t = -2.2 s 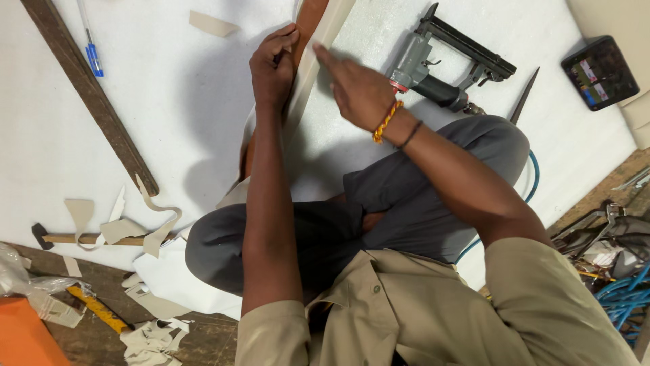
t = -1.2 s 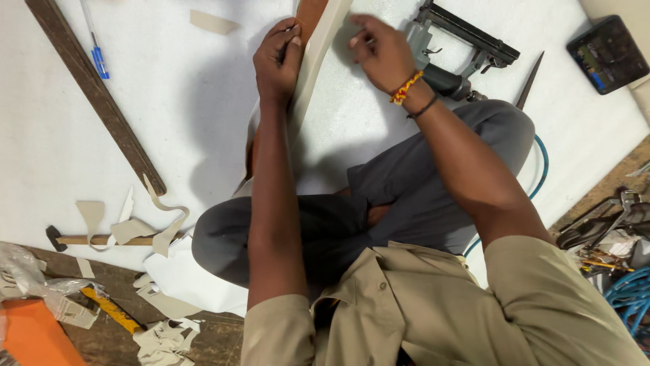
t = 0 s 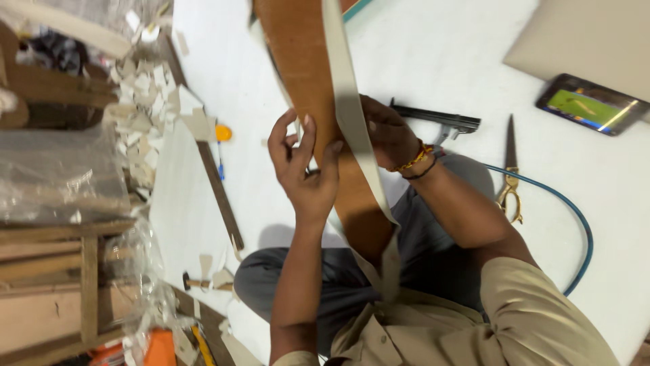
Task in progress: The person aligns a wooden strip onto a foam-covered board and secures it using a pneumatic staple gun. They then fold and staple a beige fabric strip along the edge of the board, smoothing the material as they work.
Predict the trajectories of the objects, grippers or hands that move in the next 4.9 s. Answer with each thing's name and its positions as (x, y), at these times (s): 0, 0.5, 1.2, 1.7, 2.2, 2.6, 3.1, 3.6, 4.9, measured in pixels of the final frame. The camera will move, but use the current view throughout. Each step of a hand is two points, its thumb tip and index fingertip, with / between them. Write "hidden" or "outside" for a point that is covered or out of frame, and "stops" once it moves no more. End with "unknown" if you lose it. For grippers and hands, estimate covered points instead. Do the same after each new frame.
curved wooden panel wrapped in beige fabric: (320, 107) (440, 76) (493, 137) (454, 142) (326, 164) (320, 188) (337, 197) (333, 195) (326, 198)
left hand: (333, 146)/(312, 118) (454, 149)/(442, 118) (499, 216)/(481, 175) (470, 194)/(445, 172) (316, 186)/(291, 168) (307, 191)/(305, 199) (325, 195)/(324, 206) (324, 193)/(323, 204) (315, 195)/(314, 207)
right hand: (369, 127)/(344, 99) (513, 128)/(466, 86) (553, 214)/(533, 144) (507, 210)/(488, 152) (353, 184)/(346, 152) (328, 176)/(327, 171) (367, 188)/(349, 182) (362, 194)/(347, 190) outside

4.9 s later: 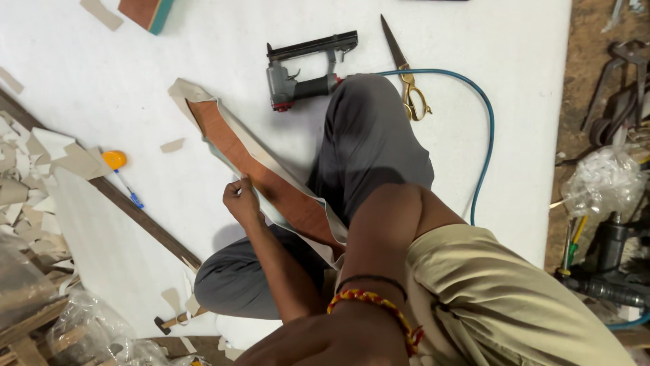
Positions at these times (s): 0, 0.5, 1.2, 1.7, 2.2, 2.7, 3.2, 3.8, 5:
curved wooden panel wrapped in beige fabric: (256, 173) (264, 171) (262, 165) (261, 162) (251, 124) (229, 133) (202, 143) (204, 167) (184, 168)
left hand: (244, 175)/(248, 186) (251, 173)/(253, 181) (251, 168)/(255, 177) (241, 158)/(241, 161) (228, 156)/(237, 141) (212, 164)/(216, 144) (223, 179)/(200, 165) (242, 218)/(203, 192) (183, 221)/(182, 196)
right hand: outside (268, 123)/(258, 121) (284, 150)/(267, 146) (262, 154)/(260, 134) (258, 139)/(249, 133) (257, 137)/(245, 137) (249, 110)/(227, 136) (236, 166)/(222, 171) (250, 164)/(249, 171)

